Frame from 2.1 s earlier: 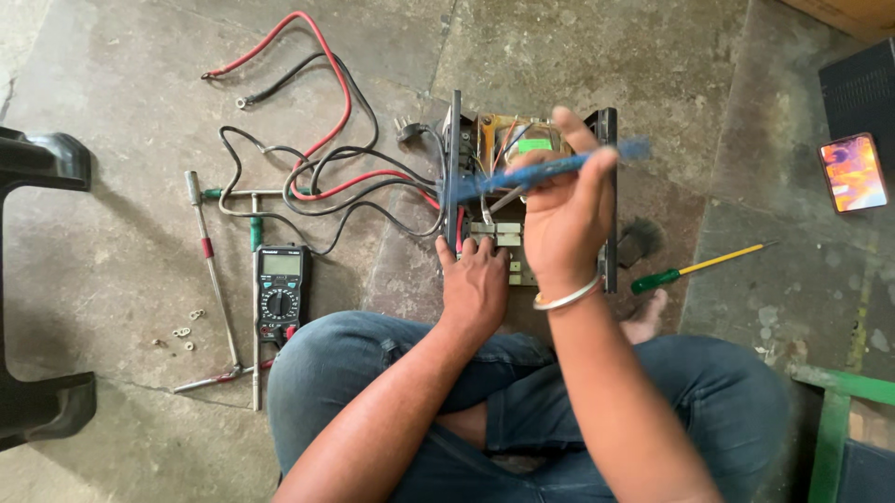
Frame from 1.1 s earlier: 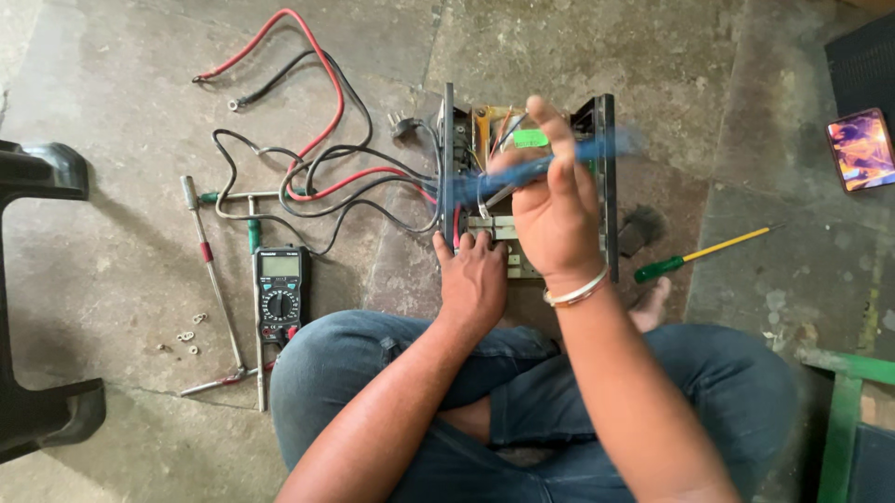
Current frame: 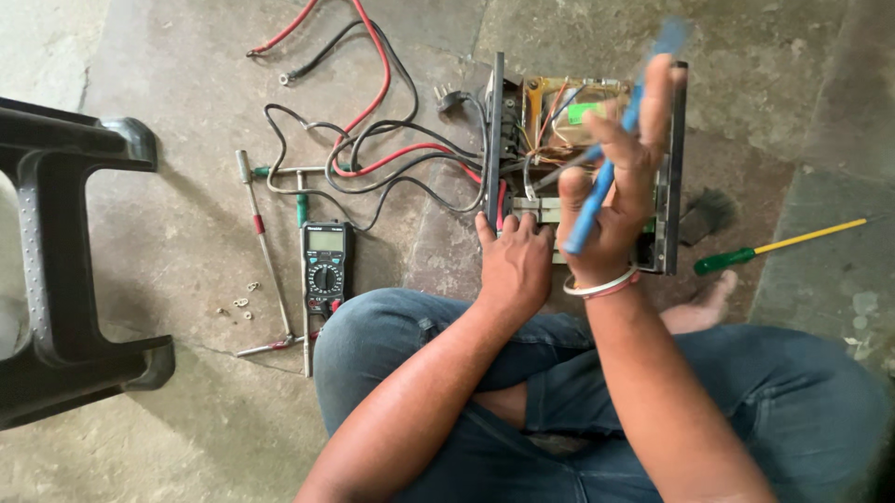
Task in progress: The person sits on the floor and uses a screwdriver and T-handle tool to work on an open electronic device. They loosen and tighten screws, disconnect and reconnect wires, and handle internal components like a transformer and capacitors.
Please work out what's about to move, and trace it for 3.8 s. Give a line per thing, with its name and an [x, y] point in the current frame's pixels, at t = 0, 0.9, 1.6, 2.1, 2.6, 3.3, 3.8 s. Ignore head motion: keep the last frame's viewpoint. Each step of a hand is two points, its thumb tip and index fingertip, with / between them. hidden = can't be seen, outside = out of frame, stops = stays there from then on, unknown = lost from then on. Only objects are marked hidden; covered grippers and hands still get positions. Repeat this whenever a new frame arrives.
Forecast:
blue T-handle socket wrench: [604, 156] [607, 169] [615, 162] [599, 155] [601, 151] [585, 147] [592, 155]
left hand: [535, 254]/[543, 242] [542, 257]/[543, 244] [554, 271]/[546, 243] [552, 268]/[546, 244] [553, 267]/[544, 245] [550, 274]/[544, 242] [550, 265]/[542, 243]
right hand: [565, 172]/[578, 119] [636, 174]/[641, 107] [661, 145]/[611, 142] [630, 144]/[580, 171] [617, 163]/[582, 145] [582, 167]/[561, 161] [583, 174]/[565, 158]

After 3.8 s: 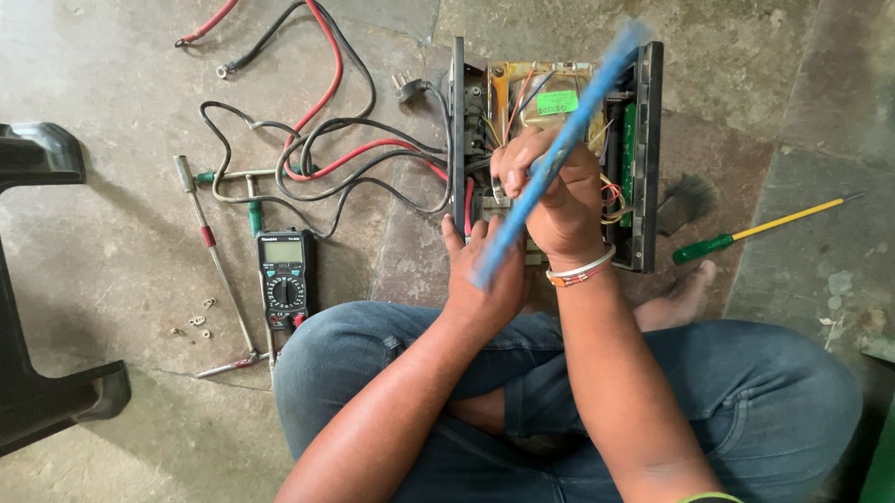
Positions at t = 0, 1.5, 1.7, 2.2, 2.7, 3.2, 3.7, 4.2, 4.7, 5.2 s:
blue T-handle socket wrench: [552, 159] [871, 148] [859, 150] [728, 146] [710, 164] [701, 159] stops
left hand: [523, 265]/[513, 242] [533, 284]/[519, 245] [528, 290]/[516, 237] [535, 321]/[524, 240] [537, 326]/[524, 249] [490, 191]/[492, 171] [420, 147]/[417, 133] [447, 147]/[443, 137] [457, 155]/[450, 143] [459, 156]/[450, 143]
right hand: [543, 181]/[525, 161] outside outside [719, 105]/[715, 117] [699, 127]/[720, 132] [705, 120]/[704, 127] [480, 250]/[497, 182] [483, 207]/[500, 190] [477, 209]/[492, 190] [474, 213]/[493, 194]

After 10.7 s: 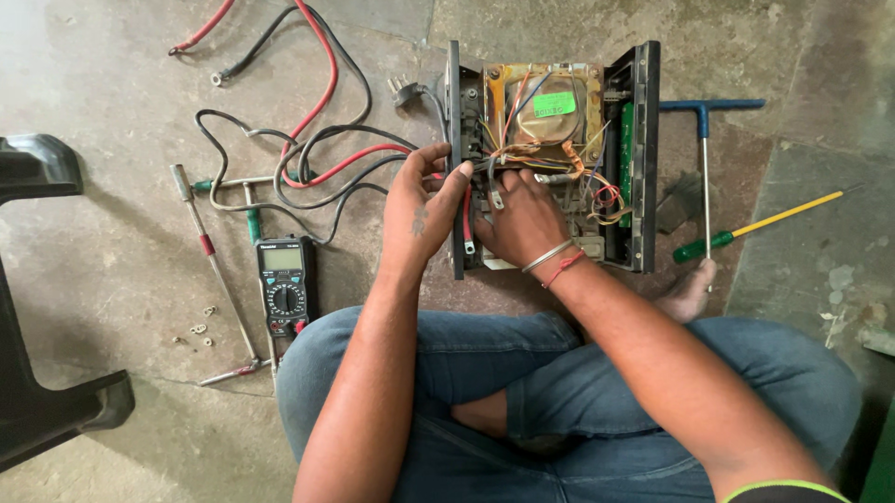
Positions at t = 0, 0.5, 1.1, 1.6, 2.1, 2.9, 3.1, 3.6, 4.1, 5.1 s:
left hand: [466, 170]/[446, 149] [468, 169]/[445, 149] [467, 169]/[445, 147] [466, 170]/[444, 148] [467, 170]/[445, 148] [468, 170]/[444, 147] [467, 171]/[444, 148] [465, 171]/[442, 148] [464, 171]/[441, 151] [537, 235]/[543, 233]
right hand: [477, 222]/[493, 192] [476, 221]/[491, 209] [474, 219]/[487, 196] [474, 220]/[489, 201] [476, 216]/[491, 197] [476, 213]/[490, 201] [474, 214]/[490, 196] [472, 213]/[491, 191] [474, 212]/[493, 199] [539, 276]/[538, 247]

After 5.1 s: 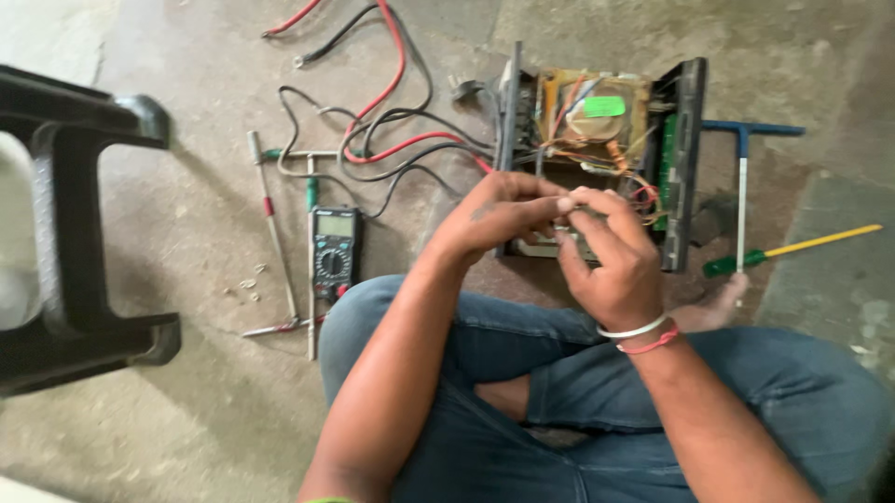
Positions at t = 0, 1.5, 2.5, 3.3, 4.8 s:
left hand: [567, 202]/[572, 206] [284, 256]/[269, 264] [413, 98]/[416, 83] [435, 97]/[441, 82] [446, 96]/[454, 83]
right hand: [565, 235]/[567, 206] [569, 181]/[563, 177] [539, 187]/[549, 171] [541, 222]/[555, 209] [539, 204]/[555, 200]

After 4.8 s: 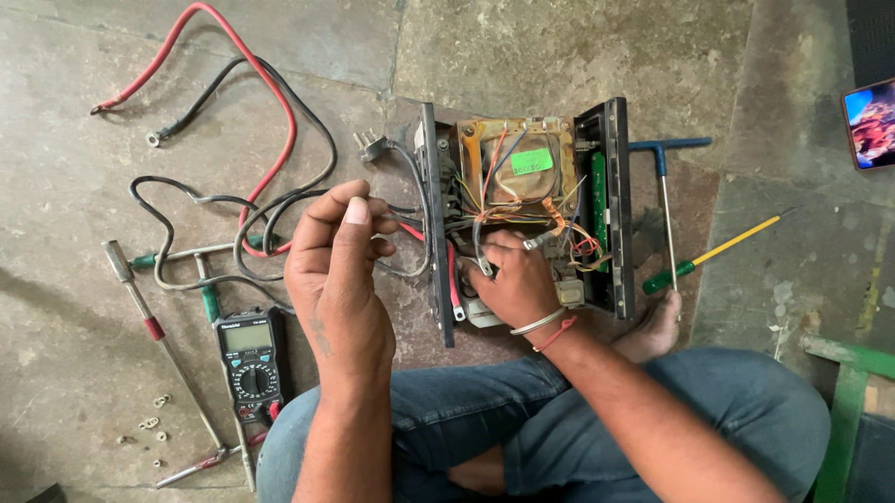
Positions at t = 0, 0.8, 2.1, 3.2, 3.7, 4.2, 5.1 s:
circuit board with heat sinks and capacitors: [523, 284] [523, 284] [523, 284] [523, 284] [518, 253] [502, 251] [527, 298]
small metal screw: hidden [535, 289] outside hidden outside stops
left hand: [356, 210]/[361, 187] [533, 308]/[526, 290] outside [321, 396]/[312, 367] [450, 270]/[416, 206] [445, 268]/[407, 200] [440, 260]/[403, 198]
right hand: [468, 267]/[483, 259] [542, 294]/[540, 276] [665, 256]/[654, 234] [600, 192]/[596, 178] [495, 282]/[491, 222] [497, 280]/[470, 213] [538, 319]/[490, 274]

